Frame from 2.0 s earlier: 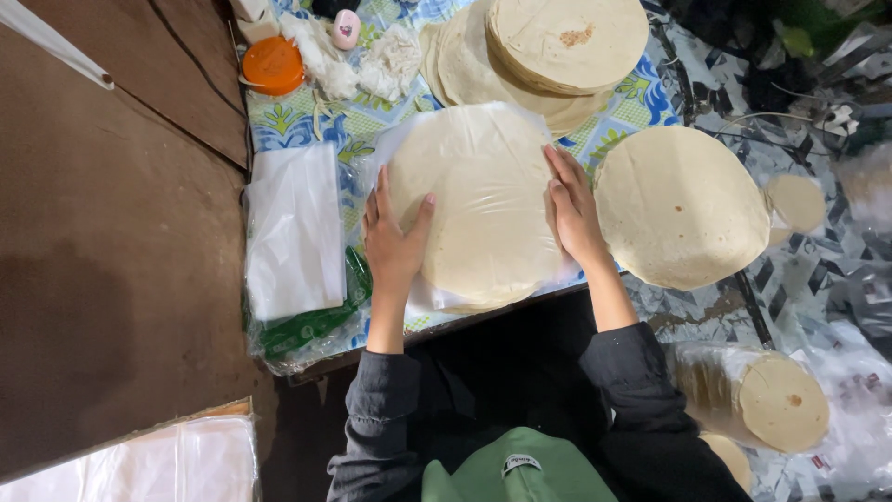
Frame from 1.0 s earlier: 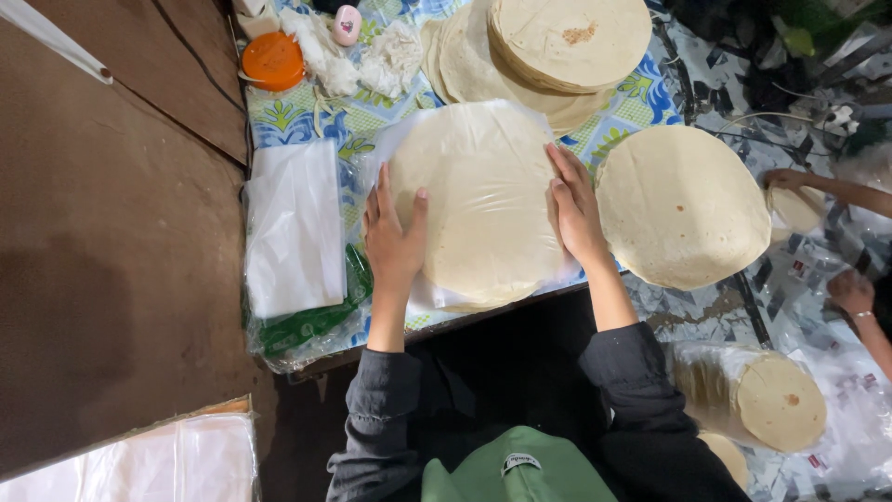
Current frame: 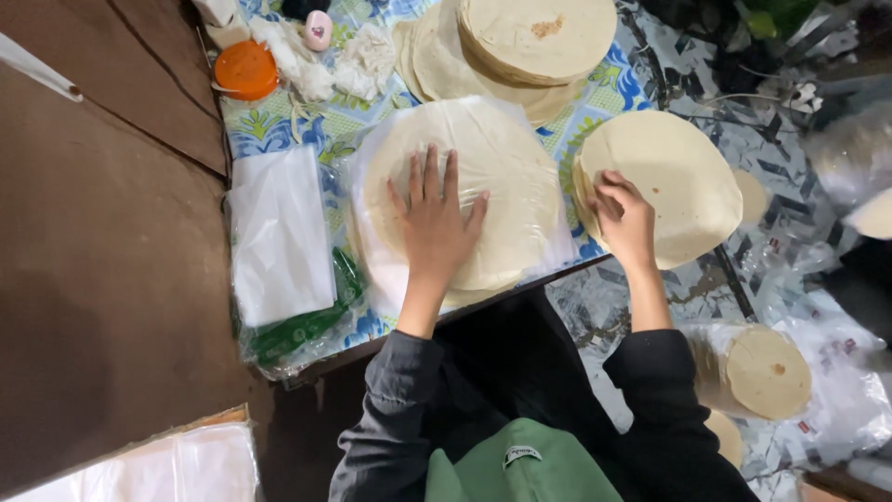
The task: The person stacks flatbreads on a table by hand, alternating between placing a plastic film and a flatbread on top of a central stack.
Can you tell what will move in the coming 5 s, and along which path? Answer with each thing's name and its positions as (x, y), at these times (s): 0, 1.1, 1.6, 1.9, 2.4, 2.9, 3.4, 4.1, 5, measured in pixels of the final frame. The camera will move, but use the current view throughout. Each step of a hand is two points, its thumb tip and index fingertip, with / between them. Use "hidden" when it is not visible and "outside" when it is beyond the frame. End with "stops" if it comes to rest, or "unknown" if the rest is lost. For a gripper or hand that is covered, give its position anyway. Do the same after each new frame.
brown-spotted flatbread: (661, 188) (685, 193) (773, 177) (722, 182) (561, 195) (479, 204) stops
left hand: (484, 197)/(451, 154) (483, 199)/(451, 158) (487, 196)/(455, 166) (468, 194)/(455, 200) (450, 220)/(437, 204) (394, 201)/(386, 196) (396, 208)/(393, 216) (400, 214)/(395, 229) (400, 203)/(386, 220)
right hand: (597, 201)/(599, 186) (714, 205)/(695, 185) (834, 174)/(833, 157) unknown

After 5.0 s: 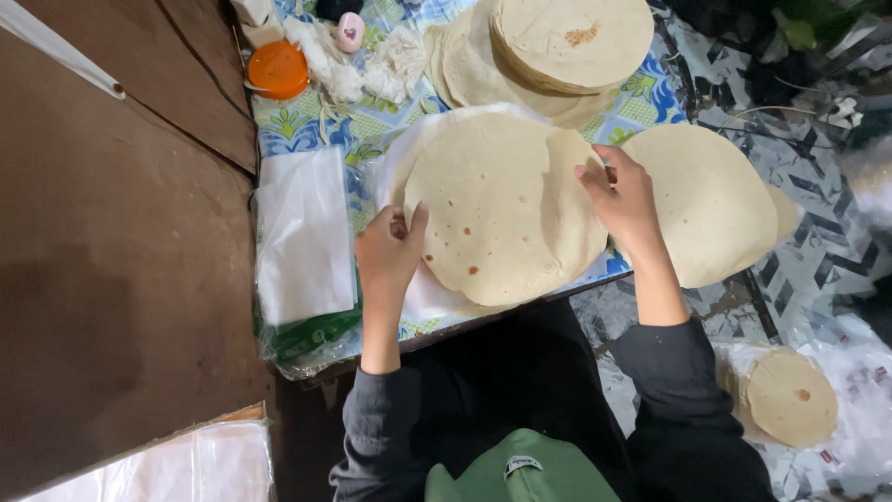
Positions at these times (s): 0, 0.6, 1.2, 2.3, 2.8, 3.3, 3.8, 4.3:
translucent plastic film: (305, 234) (305, 234) (305, 234) (305, 234) (306, 235) (363, 212) (432, 222) (438, 185)
left hand: (424, 207)/(409, 223) (410, 203)/(399, 227) (417, 228)/(412, 245) (417, 239)/(410, 254) (346, 258)/(313, 253) (374, 247)/(364, 228) (394, 251)/(382, 226) (435, 220)/(438, 214)
right hand: (581, 169)/(592, 147) (568, 183)/(573, 155) (563, 199)/(591, 147) (565, 204)/(579, 168) (487, 235)/(493, 179) (472, 237)/(472, 189) (474, 230)/(457, 195) (502, 211)/(495, 166)

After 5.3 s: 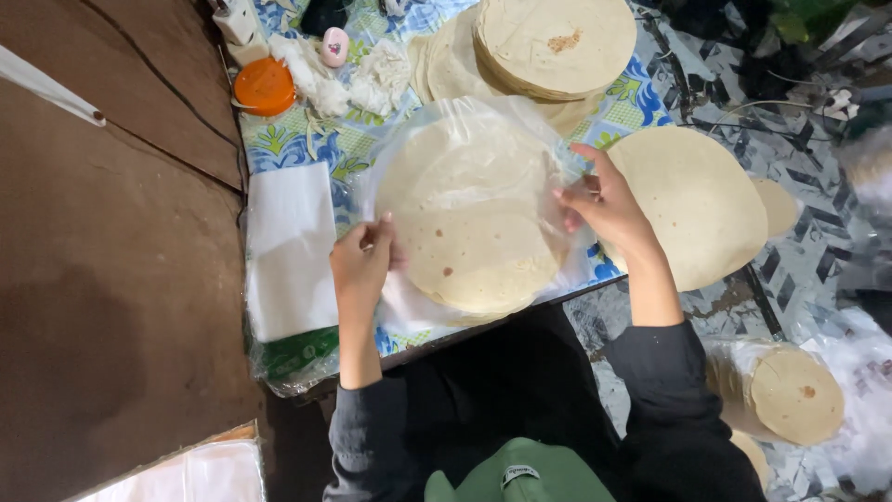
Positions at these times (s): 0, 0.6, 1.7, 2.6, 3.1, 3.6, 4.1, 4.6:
translucent plastic film: (471, 188) (470, 197) (471, 210) stops
left hand: (391, 219)/(394, 238) (401, 263)/(405, 271) (408, 303)/(410, 304) (459, 212)/(382, 174) (380, 226)/(357, 208) (332, 280)/(279, 276) (331, 284)/(297, 277) (326, 279)/(272, 275)
right hand: (558, 199)/(570, 152) (564, 231)/(556, 189) (574, 265)/(563, 217) (482, 195)/(506, 137) (578, 190)/(580, 168) (590, 237)/(626, 192) (595, 238)/(616, 205) (610, 229)/(616, 206)

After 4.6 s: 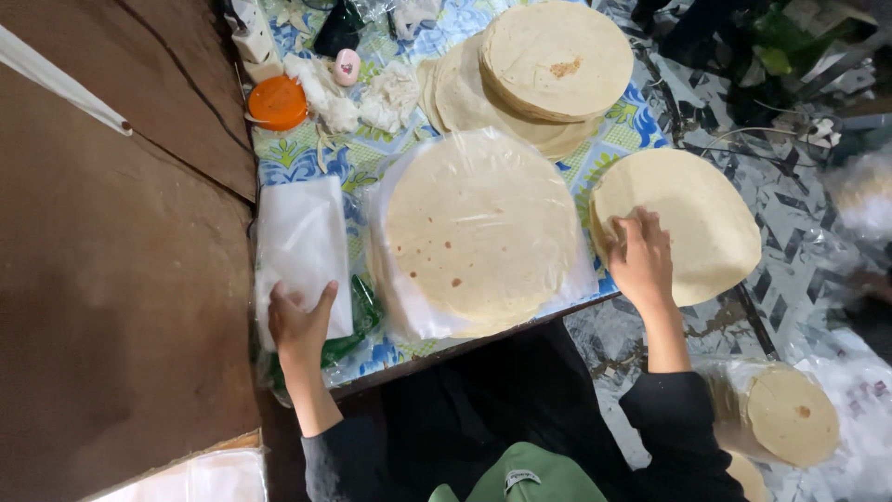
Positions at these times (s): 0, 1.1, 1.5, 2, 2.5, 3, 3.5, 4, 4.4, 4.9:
translucent plastic film: (302, 259) (288, 251) (282, 252) (286, 253) (293, 258) (356, 239) (459, 205) (470, 216) stops
left hand: (334, 287)/(280, 282) (290, 272)/(280, 272) (281, 272)/(282, 264) (280, 273)/(283, 266) (294, 262)/(287, 265) (426, 286)/(423, 263) (379, 238)/(364, 225) (389, 246)/(374, 245) (394, 261)/(385, 259) (390, 283)/(385, 282)
right hand: (612, 243)/(618, 221) (619, 228)/(624, 224) (612, 228)/(617, 223) (616, 200)/(621, 197) (639, 193)/(650, 190) (380, 221)/(372, 187) (520, 153)/(514, 136) (562, 214)/(586, 155) (561, 203)/(578, 149) (572, 249)/(581, 198)

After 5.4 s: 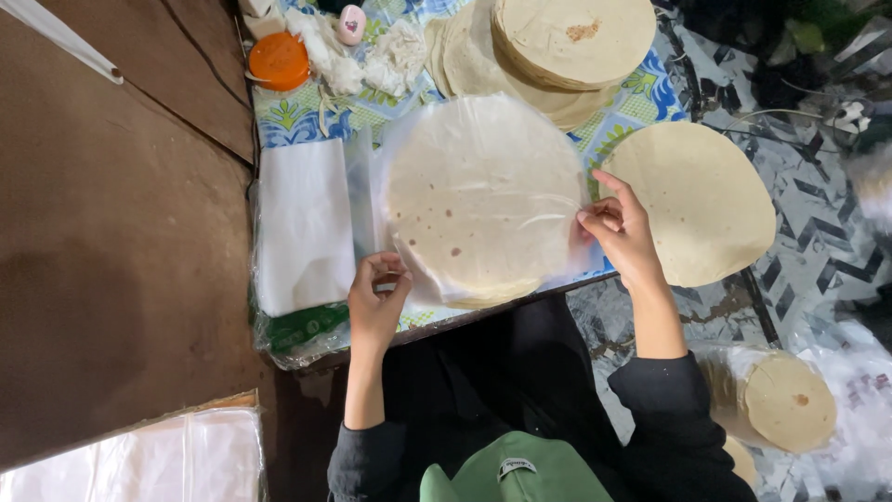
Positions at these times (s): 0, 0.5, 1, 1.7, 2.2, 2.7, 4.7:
pale round flatbread: (689, 204) (689, 204) (689, 204) (691, 205) (705, 207) (695, 208) (634, 277)
translucent plastic film: (477, 195) (470, 198) (471, 198) (339, 231) (315, 232) stops
left hand: (407, 277)/(395, 259) (445, 245)/(426, 203) (444, 240)/(423, 200) (332, 252)/(312, 221) (461, 267)/(457, 245) (646, 291)/(623, 227) (497, 286)/(494, 248)
right hand: (580, 218)/(592, 174) (572, 210)/(584, 166) (581, 212)/(589, 174) (620, 213)/(625, 203) (635, 212)/(637, 209) (686, 208)/(679, 206) unknown

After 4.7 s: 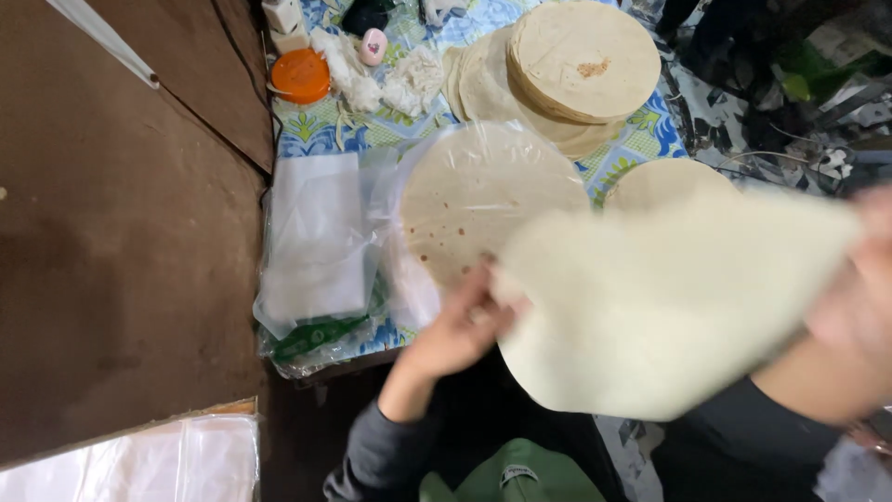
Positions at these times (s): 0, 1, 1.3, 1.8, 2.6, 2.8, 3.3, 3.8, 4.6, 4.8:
pale round flatbread: (662, 300) (495, 221) (503, 221) stops
translucent plastic film: (326, 241) (326, 241) (330, 241) (415, 224) (487, 190) (487, 193) (482, 211) (483, 218) stops
left hand: (518, 303)/(516, 265) (408, 205)/(396, 221) (367, 253)/(349, 240) (447, 278)/(441, 263) (432, 191)/(422, 201) (426, 175)/(413, 187) (424, 252)/(415, 259) (433, 277)/(426, 283) (426, 301)/(426, 300) (422, 303)/(421, 301)

